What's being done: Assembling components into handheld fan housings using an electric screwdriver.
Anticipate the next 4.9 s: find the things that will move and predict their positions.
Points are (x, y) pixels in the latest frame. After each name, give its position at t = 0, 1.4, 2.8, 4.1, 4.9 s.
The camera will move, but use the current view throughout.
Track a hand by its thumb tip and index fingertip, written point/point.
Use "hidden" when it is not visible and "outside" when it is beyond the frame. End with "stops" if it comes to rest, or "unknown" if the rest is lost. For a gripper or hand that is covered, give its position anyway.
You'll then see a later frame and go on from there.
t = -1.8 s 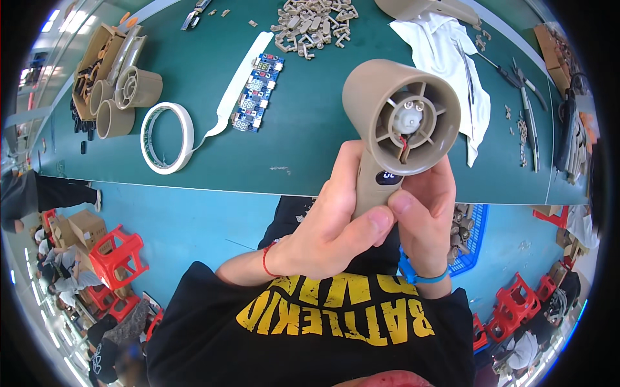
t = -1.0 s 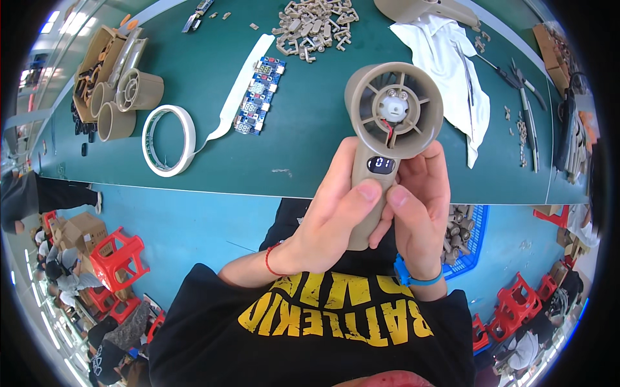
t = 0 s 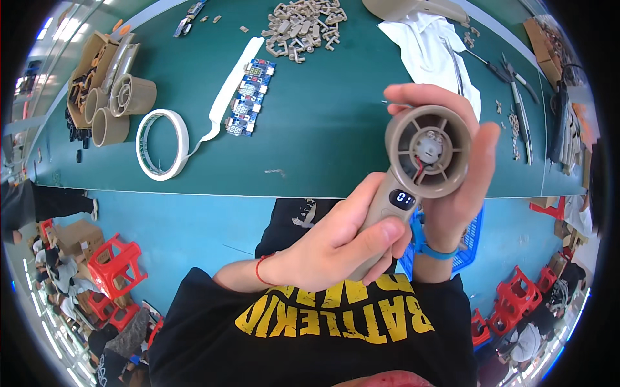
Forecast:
beige handheld fan: (409, 186) (348, 198) (322, 282) (379, 259) (373, 264)
black electric screwdriver: hidden hidden (499, 129) (518, 255) (533, 270)
left hand: (397, 221)/(413, 193) (202, 82)/(328, 102) (341, 216)/(342, 247) (418, 256)/(419, 238) (419, 267)/(415, 248)
right hand: (503, 131)/(422, 86) (361, 277)/(376, 200) (550, 131)/(559, 84) (576, 279)/(574, 285) unknown

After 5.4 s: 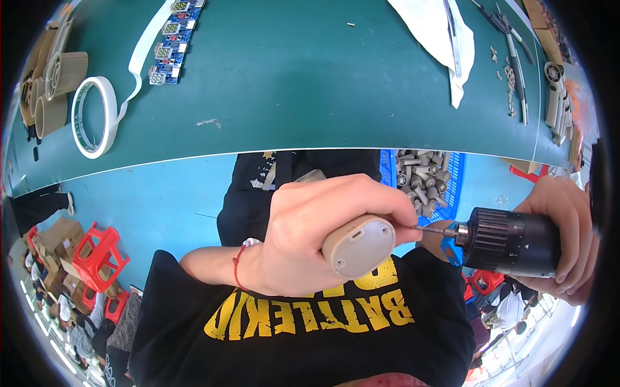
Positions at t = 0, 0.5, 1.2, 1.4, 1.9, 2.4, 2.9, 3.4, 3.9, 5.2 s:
beige handheld fan: (347, 237) (343, 232) (334, 227) (330, 219) (355, 204) (326, 196) (336, 201) (358, 207) hidden (499, 246)
black electric screwdriver: (531, 246) (518, 244) (577, 214) (574, 199) (540, 191) (511, 234) (503, 233) (565, 185) hidden (502, 117)
left hand: (407, 236)/(406, 217) (397, 227)/(397, 209) (362, 184)/(336, 194) (349, 188)/(320, 191) (390, 223)/(357, 212) (388, 213)/(375, 205) (396, 221)/(381, 209) (389, 189)/(378, 185) unknown

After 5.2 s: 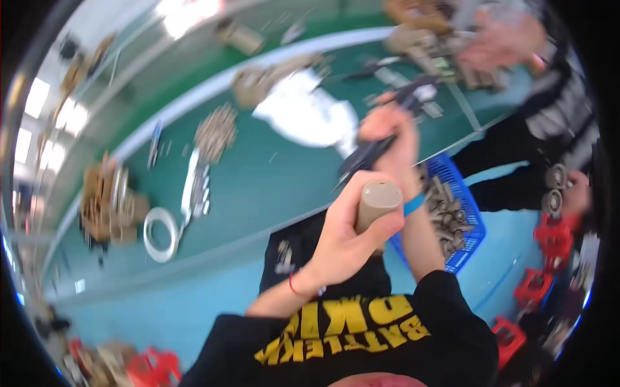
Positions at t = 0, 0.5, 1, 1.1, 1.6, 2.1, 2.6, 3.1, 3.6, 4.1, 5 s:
beige handheld fan: (376, 208) (305, 231) (262, 234) (263, 230) (280, 234) (292, 238) (289, 250) (293, 256) (299, 252) (248, 212) (264, 201)
black electric screwdriver: (386, 134) (328, 89) (348, 109) (357, 114) (386, 143) (401, 164) (415, 171) (402, 180) (390, 183) (445, 62) (434, 62)
left hand: (395, 222)/(388, 191) (325, 244)/(316, 221) (277, 210)/(272, 199) (275, 204)/(272, 190) (304, 222)/(298, 213) (319, 233)/(308, 219) (324, 245)/(311, 238) (327, 251)/(315, 243) (333, 250)/(321, 242) (180, 198)/(215, 184) (259, 225)/(238, 199)
right hand: (393, 111)/(385, 100) (317, 62)/(320, 62) (345, 63)/(339, 56) (360, 63)/(353, 54) (409, 91)/(393, 73) (434, 120)/(428, 92) (458, 124)/(459, 131) (443, 149)/(445, 142) (415, 140)/(414, 130) (419, 57)/(427, 53) (386, 68)/(385, 55)

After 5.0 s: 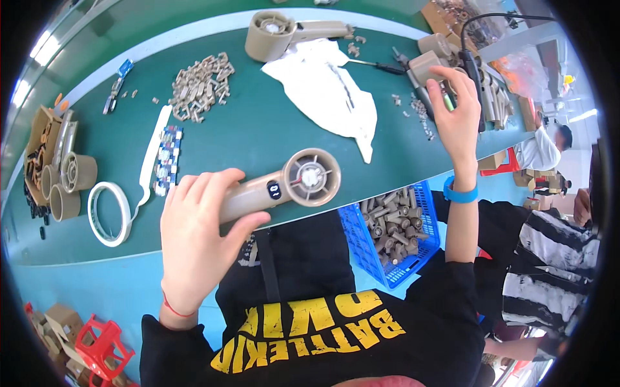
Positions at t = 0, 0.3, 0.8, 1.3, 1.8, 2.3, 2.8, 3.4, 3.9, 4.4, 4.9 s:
beige handheld fan: (271, 191) (281, 182) (327, 178) (409, 252) (406, 229) (463, 257) (502, 297) (413, 253) (349, 235) (349, 233) (497, 317)
left hand: (256, 218)/(237, 182) (276, 207)/(272, 171) (339, 211)/(332, 182) (407, 266)/(408, 249) (403, 246)/(402, 231) (443, 275)/(461, 249) (426, 183)/(432, 179) (418, 190)/(430, 182) (418, 195)/(429, 186) (412, 198)/(428, 188) (404, 188)/(428, 190)
right hand: (441, 83)/(445, 69) (469, 89)/(470, 88) (489, 222)/(495, 202) (381, 240)/(388, 234) (391, 229)/(391, 224) (475, 258)/(482, 247) (511, 305)/(520, 293) (422, 243)/(414, 236) (352, 221)/(353, 211) (349, 217)/(349, 210) (496, 301)/(490, 300)

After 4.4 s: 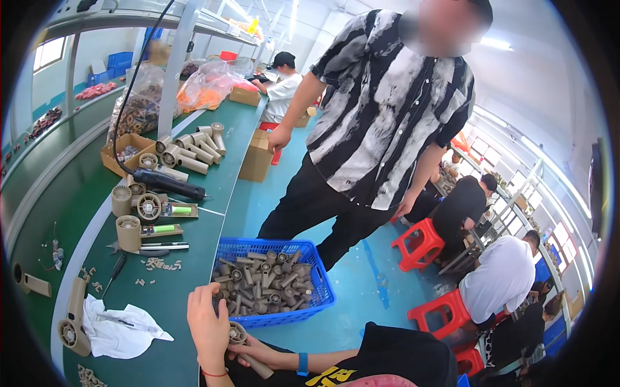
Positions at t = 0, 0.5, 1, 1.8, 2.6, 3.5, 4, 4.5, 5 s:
beige handheld fan: (245, 348) (375, 243) (247, 348) (242, 359) (234, 355) (204, 358) (163, 357) (147, 359) (155, 361)
left hand: (222, 304)/(217, 289) (209, 309)/(219, 290) (210, 317)/(221, 300) (222, 304)/(222, 290) (258, 350)/(138, 281) (228, 375)/(203, 365) (185, 369)/(179, 361) (176, 371)/(164, 360) (181, 369)/(167, 359)
right hand: (229, 345)/(227, 339) (355, 245)/(353, 248) (234, 345)/(232, 330) (220, 348)/(217, 330) (220, 356)/(215, 338) (226, 367)/(202, 306) (261, 373)/(277, 376) (187, 337)/(174, 333) (190, 348)/(179, 344)

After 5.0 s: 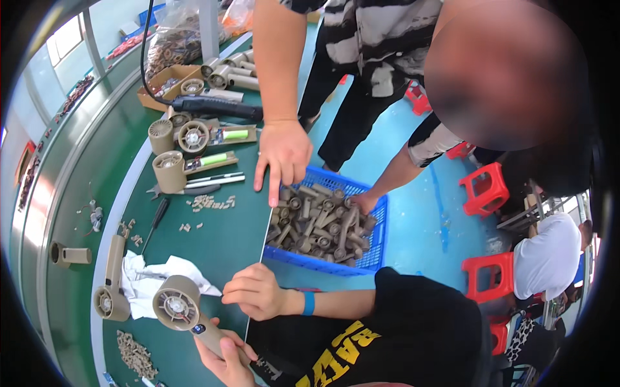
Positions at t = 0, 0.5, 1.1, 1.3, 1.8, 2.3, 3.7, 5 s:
beige handheld fan: (196, 325) (204, 321) (206, 321) (204, 319) (212, 316) (208, 316) (208, 292) (220, 260)
black electric screwdriver: (218, 107) (218, 107) (218, 107) (218, 107) (218, 107) (218, 107) (202, 89) (335, 221)
left hand: (224, 334)/(210, 318) (230, 331)/(218, 317) (231, 333)/(217, 318) (231, 331)/(213, 316) (242, 327)/(226, 313) (235, 331)/(214, 315) (248, 327)/(229, 289) (225, 277)/(239, 269)
right hand: (238, 300)/(226, 298) (240, 297)/(228, 295) (240, 292)/(230, 293) (240, 291)/(231, 292) (241, 288)/(231, 287) (238, 297)/(226, 293) (204, 104)/(211, 79) (367, 198)/(311, 218)

